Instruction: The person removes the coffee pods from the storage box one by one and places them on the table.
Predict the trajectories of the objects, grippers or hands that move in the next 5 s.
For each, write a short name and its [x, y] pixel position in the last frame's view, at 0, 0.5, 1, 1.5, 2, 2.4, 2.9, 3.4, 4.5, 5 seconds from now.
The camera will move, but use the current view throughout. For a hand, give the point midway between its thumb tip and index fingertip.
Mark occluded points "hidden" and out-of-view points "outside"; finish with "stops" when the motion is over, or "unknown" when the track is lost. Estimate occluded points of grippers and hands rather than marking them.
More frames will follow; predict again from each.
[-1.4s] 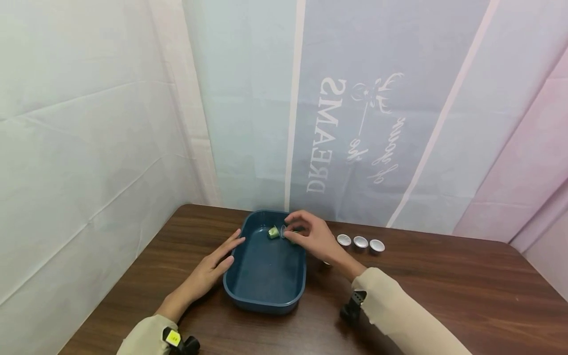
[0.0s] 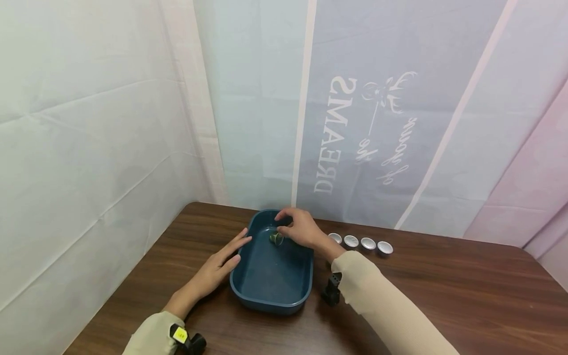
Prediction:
green coffee pod with silver lid: [276, 238] [271, 243] [270, 247] [271, 248] [272, 247] [274, 249] [274, 249] [274, 250] [288, 232] [314, 229]
right hand: [280, 226] [271, 242] [272, 250] [273, 251] [272, 250] [273, 255] [273, 254] [273, 256] [288, 238] [314, 233]

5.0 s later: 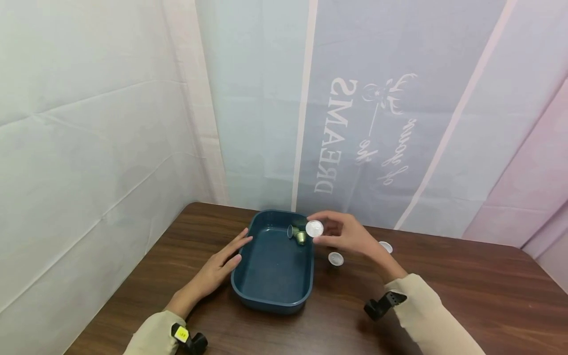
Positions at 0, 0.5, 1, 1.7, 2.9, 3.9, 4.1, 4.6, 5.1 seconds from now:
green coffee pod with silver lid: [315, 229] [338, 236] [354, 246] [360, 261] [354, 262] stops
right hand: [315, 233] [340, 238] [355, 249] [362, 264] [355, 265] [358, 263] [359, 263] [363, 259] [349, 248]

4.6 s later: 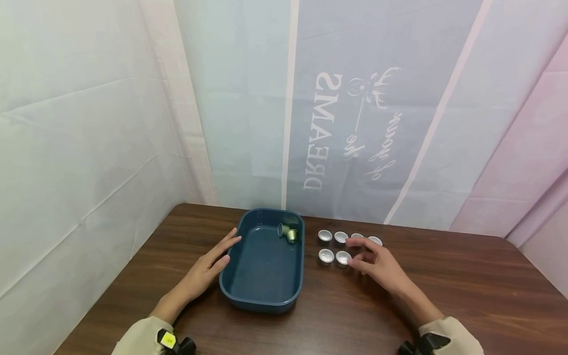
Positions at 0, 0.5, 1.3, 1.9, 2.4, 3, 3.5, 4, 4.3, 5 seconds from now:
green coffee pod with silver lid: [283, 230] [283, 230] [283, 230] [283, 230] [283, 230] [281, 229] [280, 233] [278, 237] [273, 243] [271, 245]
right hand: [353, 255] [339, 244] [302, 230] [285, 229] [282, 230] [282, 228] [279, 231] [280, 235] [273, 245] [270, 250]

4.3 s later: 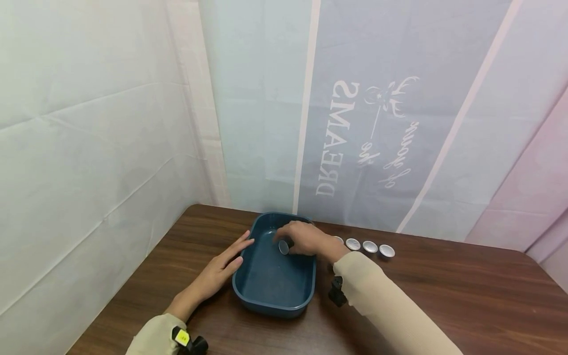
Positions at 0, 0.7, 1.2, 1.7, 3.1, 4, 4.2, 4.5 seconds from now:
green coffee pod with silver lid: [285, 247] [283, 248] [283, 248] [282, 246] [313, 230] [352, 240] [362, 244] [369, 254]
right hand: [284, 248] [281, 253] [282, 253] [282, 251] [314, 232] [355, 241] [366, 246] [374, 254]

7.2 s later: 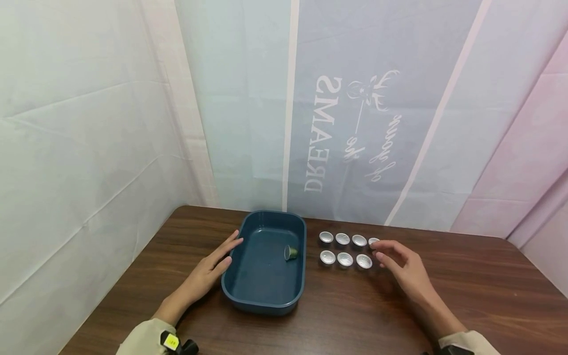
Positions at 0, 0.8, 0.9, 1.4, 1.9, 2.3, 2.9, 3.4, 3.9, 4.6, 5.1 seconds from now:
green coffee pod with silver lid: [290, 252] [290, 252] [290, 252] [290, 252] [290, 252] [287, 252] [286, 252] [281, 253] [280, 248] [305, 228] [337, 227]
right hand: [381, 252] [332, 252] [325, 251] [298, 251] [289, 252] [287, 254] [286, 259] [282, 260] [282, 252] [308, 234] [341, 234]

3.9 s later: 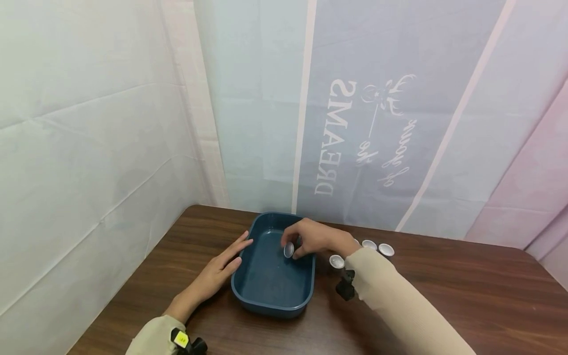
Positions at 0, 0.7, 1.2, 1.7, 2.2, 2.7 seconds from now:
green coffee pod with silver lid: [289, 250] [315, 231] [349, 232] [375, 243] [394, 253] [401, 266]
right hand: [291, 255] [319, 238] [352, 239] [379, 248] [399, 258] [405, 271]

